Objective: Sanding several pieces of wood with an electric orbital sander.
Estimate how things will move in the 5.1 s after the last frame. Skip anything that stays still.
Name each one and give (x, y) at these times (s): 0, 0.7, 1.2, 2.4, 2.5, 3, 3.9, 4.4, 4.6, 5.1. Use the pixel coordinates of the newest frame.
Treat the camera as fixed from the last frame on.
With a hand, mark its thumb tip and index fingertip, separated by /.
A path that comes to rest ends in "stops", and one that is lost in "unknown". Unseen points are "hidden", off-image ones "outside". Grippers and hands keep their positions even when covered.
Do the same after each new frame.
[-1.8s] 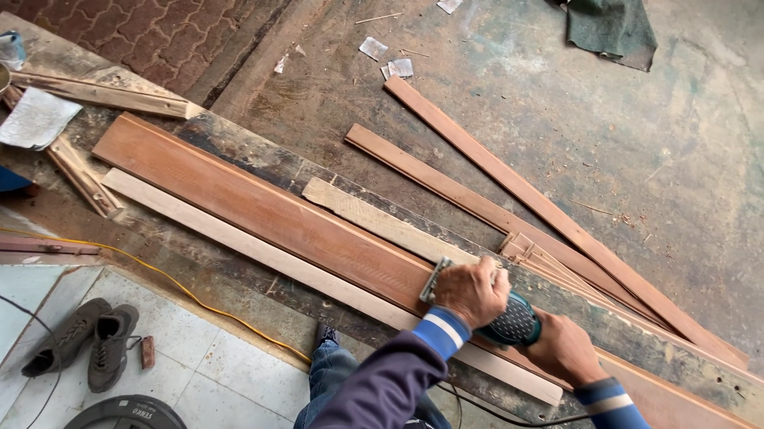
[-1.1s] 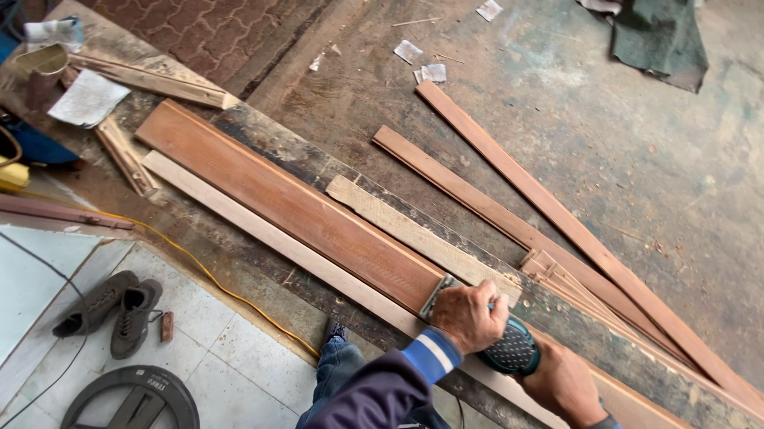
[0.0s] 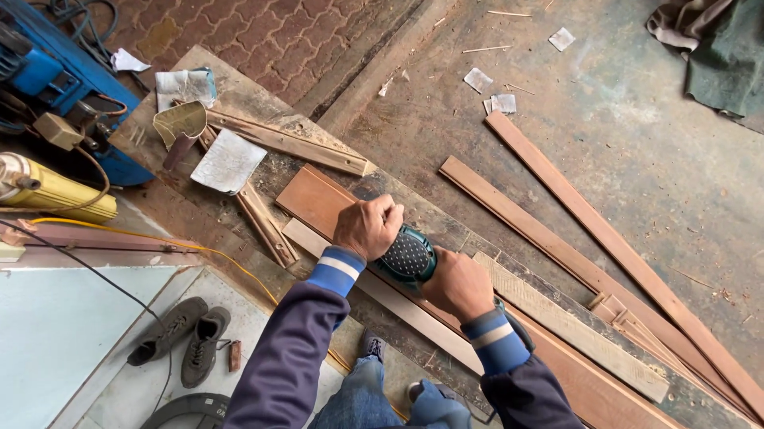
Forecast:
teal electric orbital sander: (405, 254) (538, 335) (583, 366) (307, 205) (306, 208) (400, 257) (360, 211) (338, 220) (370, 250) (498, 317)
left hand: (402, 206)/(391, 219) (529, 281)/(519, 297) (584, 314)/(571, 326) (302, 159)/(295, 175) (300, 159)/(294, 173) (391, 204)/(384, 221) (351, 164)/(345, 181) (337, 169)/(330, 181) (369, 200)/(357, 214) (497, 264)/(484, 274)
right hand: (426, 279)/(430, 262) (535, 362)/(553, 345) (583, 389)/(595, 372) (326, 228)/(337, 214) (327, 231)/(338, 216) (406, 282)/(421, 262) (374, 237)/(385, 221) (365, 244)/(372, 236) (396, 277)/(400, 266) (505, 344)/(512, 323)

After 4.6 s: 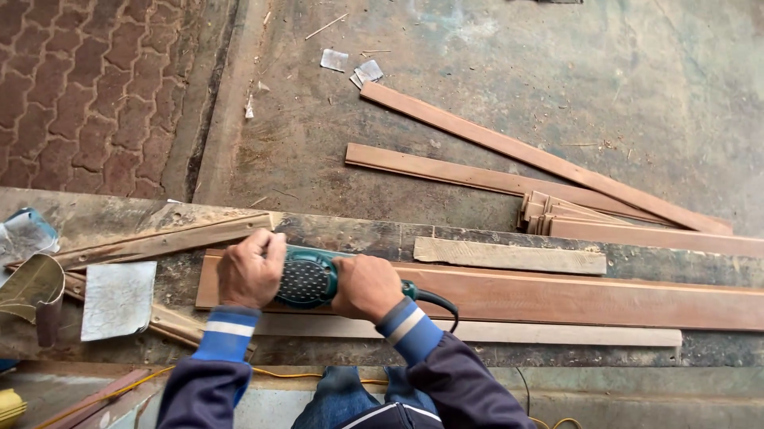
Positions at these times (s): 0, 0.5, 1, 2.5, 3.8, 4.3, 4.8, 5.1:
teal electric orbital sander: (304, 279) (443, 276) (440, 295) (227, 290) (279, 285) (235, 281) (318, 279) (397, 282)
left hand: (279, 233)/(275, 251) (422, 233)/(415, 246) (419, 254)/(413, 265) (194, 247)/(199, 263) (250, 244)/(250, 258) (203, 237)/(205, 249) (299, 235)/(294, 246) (382, 240)/(372, 251)
right hand: (341, 289)/(340, 277) (459, 296)/(457, 274) (451, 316)/(459, 294) (260, 301)/(266, 281) (302, 302)/(304, 277) (273, 292)/(276, 275) (355, 297)/(355, 286) (433, 299)/(430, 289)

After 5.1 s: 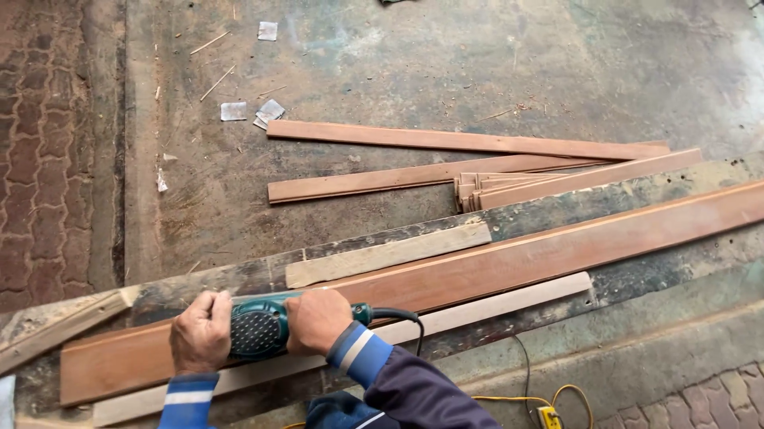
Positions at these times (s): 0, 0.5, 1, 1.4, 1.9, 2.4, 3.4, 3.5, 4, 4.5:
teal electric orbital sander: (257, 329) (420, 296) (503, 288) (465, 293) (412, 303) (465, 298) (662, 240) (657, 237) (605, 245) (525, 270)
left hand: (226, 292)/(226, 306) (387, 261)/(388, 275) (481, 256)/(474, 269) (431, 262)/(432, 277) (383, 271)/(380, 282) (436, 267)/(431, 281) (645, 213)/(638, 226) (642, 212)/(631, 222) (580, 220)/(578, 237) (494, 248)/(495, 260)
right hand: (301, 333)/(301, 323) (453, 300)/(436, 282) (518, 304)/(517, 285) (493, 299)/(478, 279) (453, 305)/(439, 295) (501, 297)/(487, 289) (669, 255)/(662, 243) (666, 252)/(658, 240) (618, 259)/(608, 241) (547, 272)/(531, 258)

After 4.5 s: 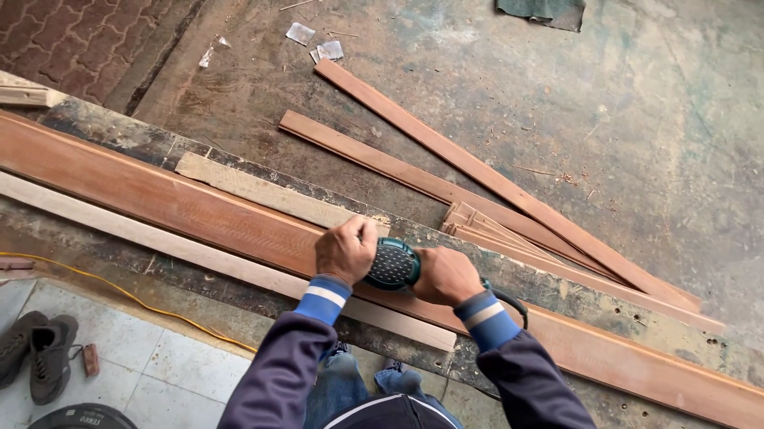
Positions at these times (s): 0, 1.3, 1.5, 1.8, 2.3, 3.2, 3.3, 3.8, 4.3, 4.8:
teal electric orbital sander: (390, 263) (567, 354) (552, 350) (502, 339) (419, 305) (328, 261) (330, 259) (327, 253) (292, 250) (249, 232)
left hand: (368, 220)/(367, 235) (555, 308)/(542, 318) (538, 304)/(527, 318) (489, 294)/(479, 305) (400, 257)/(395, 273) (311, 215)/(307, 230) (311, 214)/(307, 230) (305, 206)/(306, 220) (269, 204)/(268, 219) (226, 188)/(227, 203)
right hand: (411, 280)/(412, 263) (569, 373)/(580, 359) (558, 372)/(570, 359) (514, 360)/(518, 335) (436, 324)/(440, 294) (352, 279)/(357, 262) (351, 278)/(355, 259) (350, 271)/(353, 254) (311, 269)/(317, 250) (275, 252)/(281, 234)

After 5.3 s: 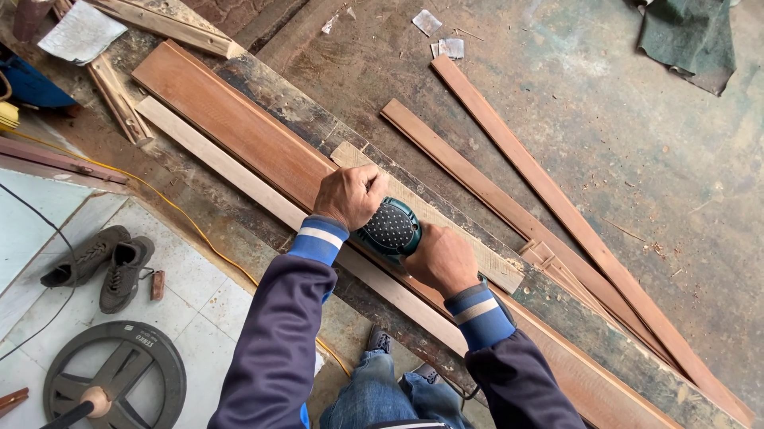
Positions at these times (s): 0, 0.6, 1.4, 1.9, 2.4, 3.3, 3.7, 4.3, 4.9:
teal electric orbital sander: (389, 225) (441, 268) (600, 401) outside outside outside outside outside outside
left hand: (384, 173)/(377, 187) (436, 217)/(428, 227) (602, 353)/(585, 368) outside outside outside outside outside (683, 416)/(654, 420)
right hand: (408, 256)/(414, 234) (458, 295)/(462, 276) outside/(609, 391) outside outside outside outside outside outside

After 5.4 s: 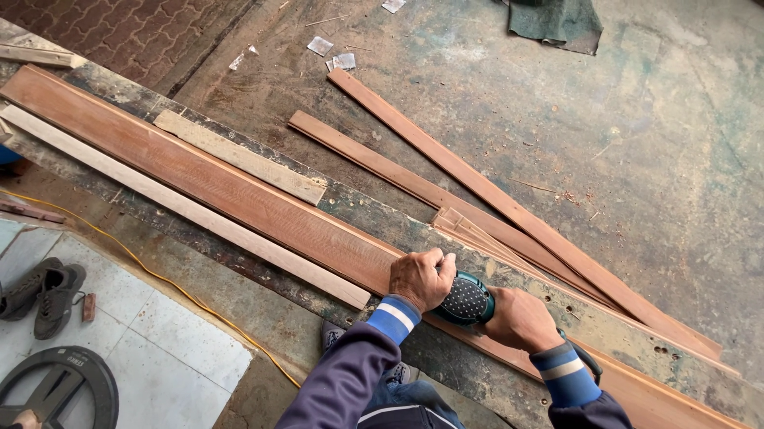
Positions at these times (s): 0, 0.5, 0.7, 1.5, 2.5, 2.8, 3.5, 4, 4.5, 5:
teal electric orbital sander: (463, 298) (443, 285) (430, 276) (393, 252) (345, 224) (320, 217) (381, 263) (476, 308) (486, 300) (435, 270)
left hand: (453, 253)/(440, 270) (430, 241)/(419, 258) (417, 233)/(405, 249) (379, 209)/(370, 226) (332, 181)/(326, 199) (305, 175)/(302, 193) (364, 220)/(358, 238) (459, 260)/(450, 278) (472, 251)/(462, 263) (415, 222)/(409, 241)
right hand: (475, 325)/(486, 306) (455, 312)/(465, 291) (443, 303)/(452, 283) (405, 276)/(414, 254) (357, 249)/(369, 229) (335, 239)/(347, 225) (392, 286)/(405, 268) (480, 334)/(495, 312) (496, 331)/(513, 321) (444, 301)/(461, 285)

